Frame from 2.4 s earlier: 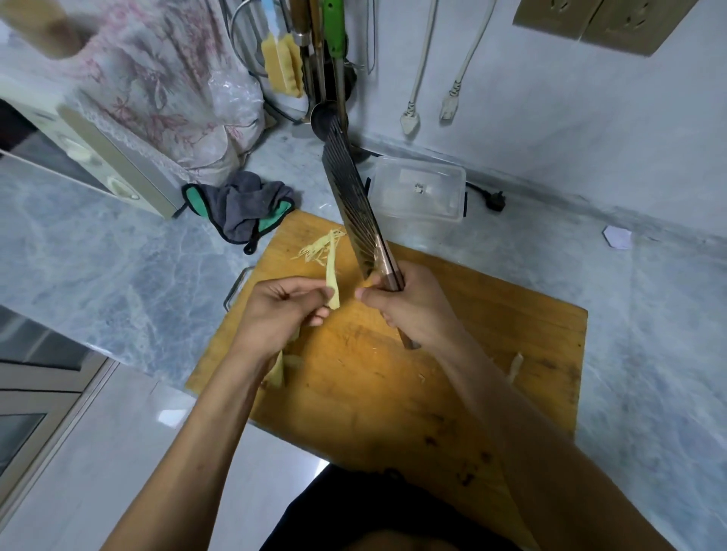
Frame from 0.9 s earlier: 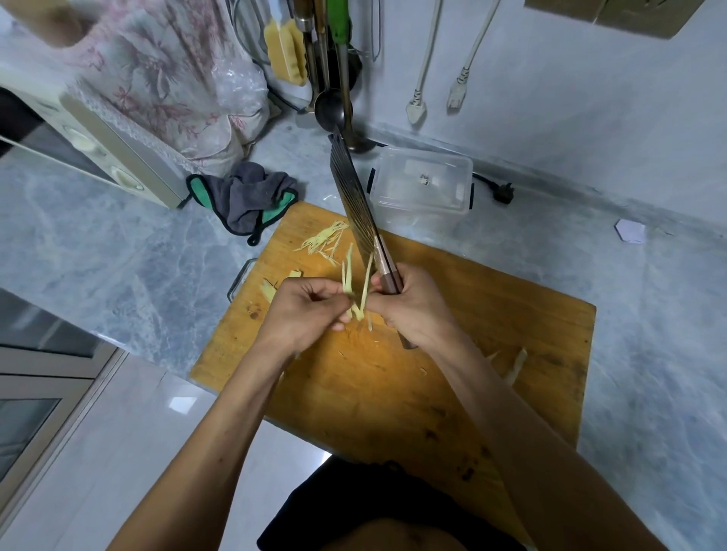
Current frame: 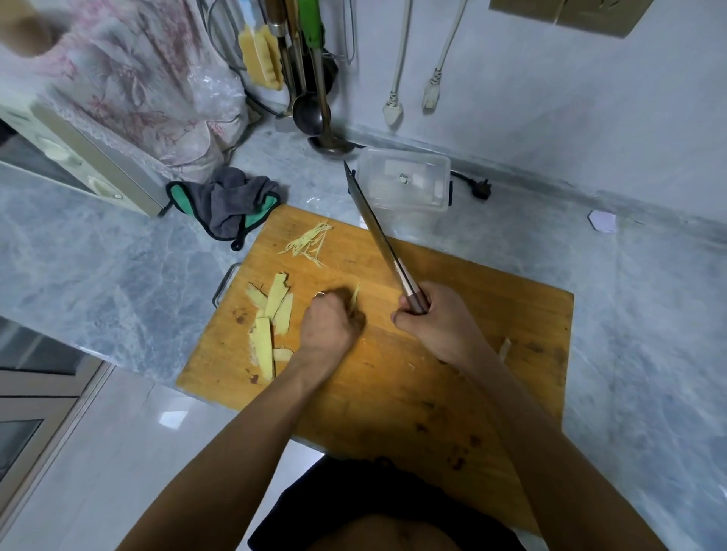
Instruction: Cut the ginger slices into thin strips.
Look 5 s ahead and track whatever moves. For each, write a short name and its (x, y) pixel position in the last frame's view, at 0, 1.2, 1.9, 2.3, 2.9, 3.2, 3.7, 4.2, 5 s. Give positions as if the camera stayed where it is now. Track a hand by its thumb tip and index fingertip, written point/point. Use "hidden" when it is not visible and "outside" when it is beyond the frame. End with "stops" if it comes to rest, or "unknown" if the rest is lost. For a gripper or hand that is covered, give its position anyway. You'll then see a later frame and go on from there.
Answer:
kitchen knife with patterned blade: (384, 242) (353, 294) (359, 322) (367, 320) (372, 320) (369, 316) (381, 322) (392, 338) (398, 344)
small bunch of ginger strips: (353, 300) (307, 236) stops
thin tapered ginger slice: hidden hidden hidden hidden hidden hidden (309, 324) (345, 353) (345, 353)
long wide ginger slice: (264, 347) (264, 347) (264, 347) (264, 347) (264, 347) (264, 347) (269, 351) (276, 356) (315, 400)
left hand: (360, 313)/(352, 313) (261, 320)/(267, 318) (260, 333)/(261, 322) (276, 303)/(273, 300) (257, 295)/(256, 298) (258, 294)/(258, 296) (304, 329)/(308, 323) (283, 361)/(288, 344) (293, 342)/(296, 339)
right hand: (390, 315)/(399, 308) (382, 336)/(407, 362) (381, 342)/(390, 376) (385, 337)/(391, 370) (390, 333)/(394, 372) (388, 334)/(393, 376) (402, 342)/(407, 383) (413, 355)/(415, 393) (417, 362)/(417, 400)

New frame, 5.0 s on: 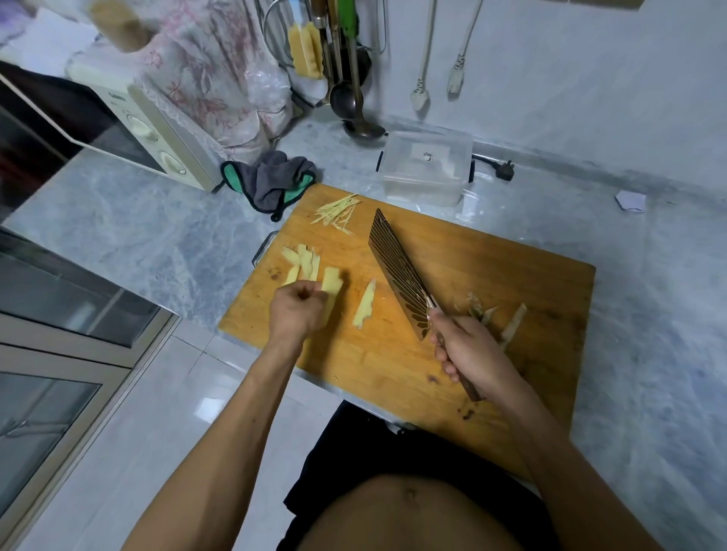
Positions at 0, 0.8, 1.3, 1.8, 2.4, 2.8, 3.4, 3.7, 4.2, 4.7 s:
kitchen knife with patterned blade: (411, 289) (421, 289) (422, 288) (422, 287) (421, 287) (420, 286) (420, 287) (404, 290) (378, 299) (380, 299)
thin tapered ginger slice: (365, 303) (375, 296) (377, 297) (338, 292) (340, 300) (343, 299) (347, 303) (350, 303) (355, 303) (359, 303)
long wide ginger slice: (329, 291) (364, 286) (364, 286) (364, 286) (364, 286) (364, 286) (364, 301) (362, 303) (365, 304) (368, 307)
left hand: (318, 291)/(321, 289) (369, 299)/(362, 301) (368, 306)/(374, 300) (328, 296)/(333, 291) (332, 292)/(340, 288) (346, 297)/(342, 277) (344, 296)/(338, 293) (343, 302)/(338, 301) (351, 305)/(348, 307) (360, 302)/(356, 310)
right hand: (429, 305)/(427, 341) (440, 305)/(437, 341) (440, 304)/(438, 339) (441, 298)/(437, 336) (441, 296)/(436, 339) (442, 297)/(436, 338) (440, 298)/(438, 340) (425, 304)/(424, 346) (398, 314)/(402, 356) (398, 318)/(406, 358)

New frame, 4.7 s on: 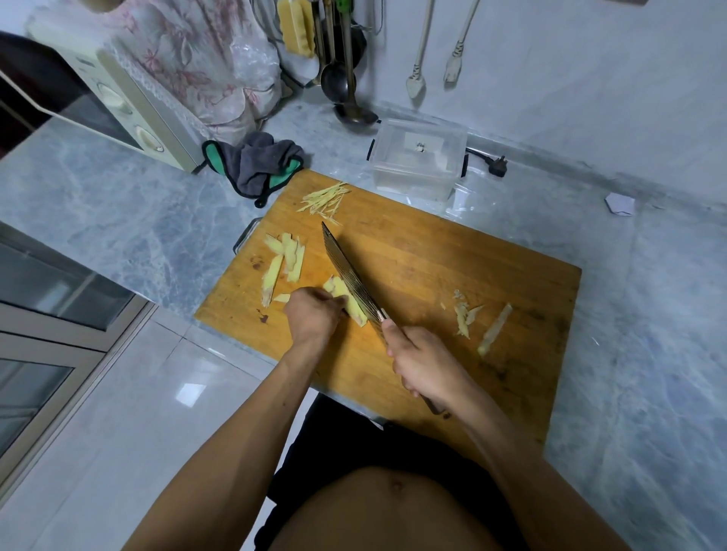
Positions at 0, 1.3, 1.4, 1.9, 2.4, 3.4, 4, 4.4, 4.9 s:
kitchen knife with patterned blade: (365, 295) (355, 293) (344, 295) (347, 302) (350, 300) stops
left hand: (345, 296)/(340, 304) (336, 318)/(345, 305) (333, 322)/(347, 307) (330, 330)/(350, 315) (335, 324)/(353, 310) (343, 319)/(356, 304) (344, 319)/(354, 305) (343, 319)/(355, 306) (342, 322)/(352, 311)
right hand: (383, 316)/(389, 356) (385, 310)/(403, 355) (375, 317)/(396, 356) (379, 325)/(401, 354) (382, 322)/(407, 354) (386, 314)/(413, 351) stops

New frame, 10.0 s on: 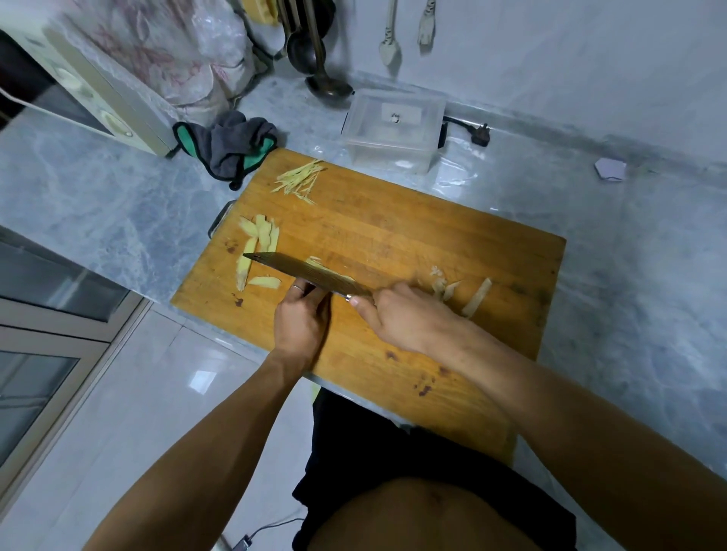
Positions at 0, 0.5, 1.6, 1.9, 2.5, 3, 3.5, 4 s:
right hand: (351, 293)/(382, 319) (357, 297)/(390, 325) (367, 295)/(402, 323) (354, 292)/(388, 320) (359, 294)/(393, 323) (343, 295)/(376, 316) (358, 296)/(391, 324) (346, 293)/(379, 319)

